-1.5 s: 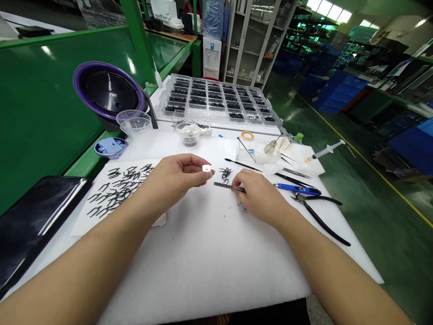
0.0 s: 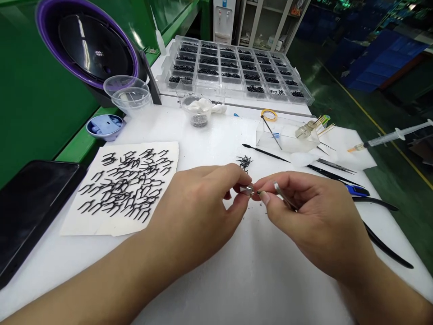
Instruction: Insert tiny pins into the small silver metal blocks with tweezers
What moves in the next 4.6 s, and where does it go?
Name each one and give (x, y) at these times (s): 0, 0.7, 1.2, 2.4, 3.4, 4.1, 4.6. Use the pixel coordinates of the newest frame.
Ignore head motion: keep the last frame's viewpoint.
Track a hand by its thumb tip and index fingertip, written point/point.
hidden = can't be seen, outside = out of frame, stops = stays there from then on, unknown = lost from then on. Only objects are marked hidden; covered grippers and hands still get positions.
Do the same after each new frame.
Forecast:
steel tweezers: (286, 198) (285, 196) (283, 198) (263, 192) (261, 186) stops
left hand: (242, 191)/(247, 189) (239, 194)/(246, 195) (239, 192)/(245, 194) (232, 193)/(238, 205) (232, 195)/(240, 197) stops
right hand: (265, 206)/(253, 196) (264, 206)/(253, 197) (264, 207)/(253, 198) (255, 203)/(251, 207) (255, 199)/(250, 203) (256, 201)/(249, 205) (259, 201)/(250, 204)

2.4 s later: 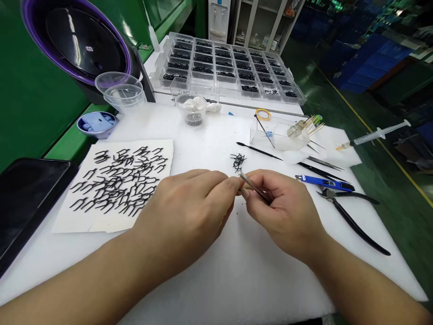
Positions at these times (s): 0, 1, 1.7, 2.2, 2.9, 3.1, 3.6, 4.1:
small silver metal block: hidden (241, 191) (240, 191) (241, 191) (226, 181) (225, 189) hidden hidden
steel tweezers: (255, 188) (252, 182) (251, 183) (250, 184) (259, 183) (267, 171) (268, 164) (266, 172)
black U-shaped clip: hidden hidden hidden hidden (249, 192) (255, 184) (248, 176) (244, 179)
left hand: (224, 188)/(230, 200) (225, 191)/(232, 193) (224, 191)/(233, 196) (223, 191)/(235, 194) (217, 182)/(221, 185) (221, 188)/(225, 188) (252, 183)/(246, 193) (236, 185)/(232, 195)
right hand: (248, 199)/(243, 202) (247, 195)/(242, 198) (248, 196)/(242, 200) (251, 197)/(243, 199) (256, 194)/(253, 199) (258, 185)/(256, 192) (251, 179)/(249, 188) (250, 188)/(250, 195)

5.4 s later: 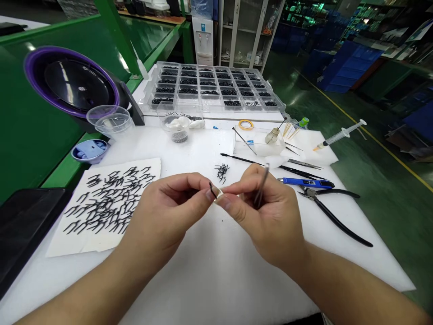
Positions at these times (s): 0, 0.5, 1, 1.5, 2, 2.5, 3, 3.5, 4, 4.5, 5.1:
steel tweezers: (261, 185) (275, 159) (265, 161) (268, 161) (261, 170) (258, 189) (259, 189) (258, 189) (259, 188) (262, 185) (261, 184)
black U-shaped clip: (212, 188) (63, 201) hidden hidden hidden hidden hidden hidden hidden hidden hidden
left hand: (217, 190)/(213, 198) (92, 198)/(84, 202) (75, 230)/(68, 213) (72, 225)/(67, 209) (205, 205)/(215, 191) (209, 207)/(216, 205) (217, 219)/(227, 212) (219, 226)/(229, 223) (222, 226)/(232, 220) (225, 228)/(233, 219) (224, 228)/(228, 217)
right hand: (220, 197)/(226, 198) (262, 153)/(251, 175) (258, 160)/(248, 178) (259, 158)/(252, 175) (246, 173)/(242, 172) (249, 207)/(239, 207) (248, 206)/(239, 208) (247, 205)/(240, 207) (249, 203)/(242, 205) stops

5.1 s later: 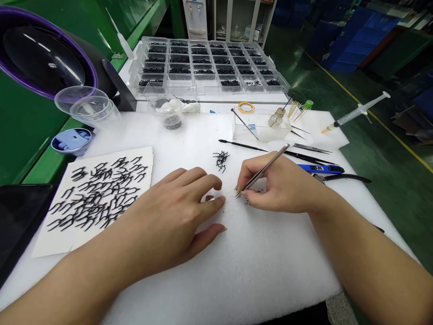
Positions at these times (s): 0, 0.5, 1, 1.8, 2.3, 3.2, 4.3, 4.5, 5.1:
small silver metal block: (210, 199) (210, 199) (210, 199) (210, 200) (210, 199) (214, 193) (214, 189) (214, 187) (212, 183)
steel tweezers: (262, 171) (263, 172) (258, 181) (259, 180) (257, 181) (287, 183) (279, 212) (279, 215) (286, 200)
left hand: (221, 220)/(225, 208) (223, 229)/(226, 215) (208, 208)/(217, 215) (208, 202)/(214, 198) (207, 200)/(214, 202) (212, 198)/(220, 191) (214, 192)/(227, 185) (216, 192)/(224, 180) (213, 185)/(219, 179)
right hand: (250, 192)/(242, 194) (250, 195)/(243, 196) (244, 199)/(236, 202) (244, 197)/(235, 200) (243, 198)/(234, 201) (235, 194)/(233, 194) (229, 200)/(230, 208) (228, 201)/(227, 208) (234, 194)/(230, 193)

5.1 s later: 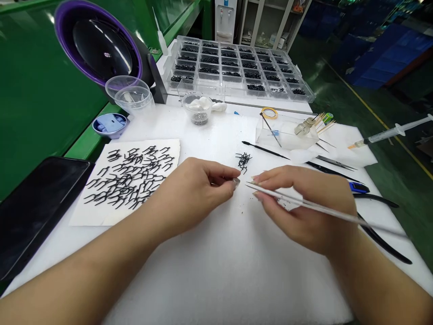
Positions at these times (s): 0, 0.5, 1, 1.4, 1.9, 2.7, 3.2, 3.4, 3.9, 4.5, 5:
small silver metal block: (236, 181) (233, 180) (235, 181) (234, 183) (240, 191) (239, 190) (239, 191) (239, 191) (240, 191) (232, 183) (234, 183)
steel tweezers: (321, 209) (289, 192) (289, 192) (289, 192) (319, 193) (313, 209) (314, 211) (314, 210) (321, 212) (291, 186) (286, 191)
left hand: (239, 183)/(242, 178) (232, 188)/(239, 175) (235, 188)/(240, 177) (237, 188)/(237, 180) (245, 196)/(249, 187) (245, 195)/(252, 190) (244, 195)/(249, 191) (245, 196)/(251, 191) (243, 194)/(251, 190) (235, 185)/(236, 179) (238, 185)/(239, 178)
right hand: (261, 195)/(260, 193) (261, 203)/(254, 202) (261, 203)/(252, 203) (260, 204)/(255, 206) (260, 196)/(259, 195) (258, 197)/(256, 198) (258, 198)/(254, 199) (258, 199)/(255, 198) (259, 199)/(258, 199) (260, 201)/(254, 199) (259, 205)/(251, 205)

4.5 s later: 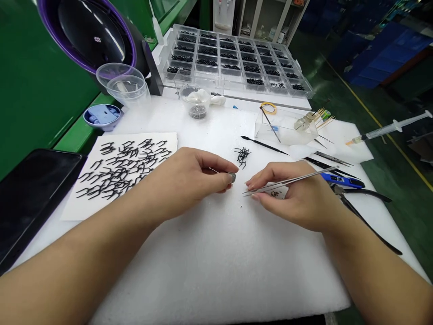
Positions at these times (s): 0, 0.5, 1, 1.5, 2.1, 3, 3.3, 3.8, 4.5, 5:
small silver metal block: (232, 177) (234, 177) (233, 177) (232, 176) (243, 181) (245, 183) (243, 183) (243, 182) (225, 161) (226, 161)
steel tweezers: (291, 181) (286, 185) (285, 186) (289, 184) (339, 175) (333, 178) (331, 195) (324, 206) (257, 212) (251, 212)
left hand: (235, 178)/(235, 173) (238, 179)/(238, 172) (238, 179)/(237, 169) (241, 174)/(241, 176) (253, 188)/(252, 184) (254, 189)/(251, 183) (252, 188)/(251, 184) (248, 183)/(253, 181) (227, 157)/(231, 157) (228, 167)/(232, 161)
right hand: (260, 195)/(254, 193) (258, 199)/(250, 200) (257, 199)/(250, 199) (259, 197)/(252, 198) (267, 185)/(276, 186) (263, 186)/(268, 185) (263, 190)/(264, 191) (259, 192)/(260, 192) (220, 217)/(213, 218) (218, 216)/(210, 217)

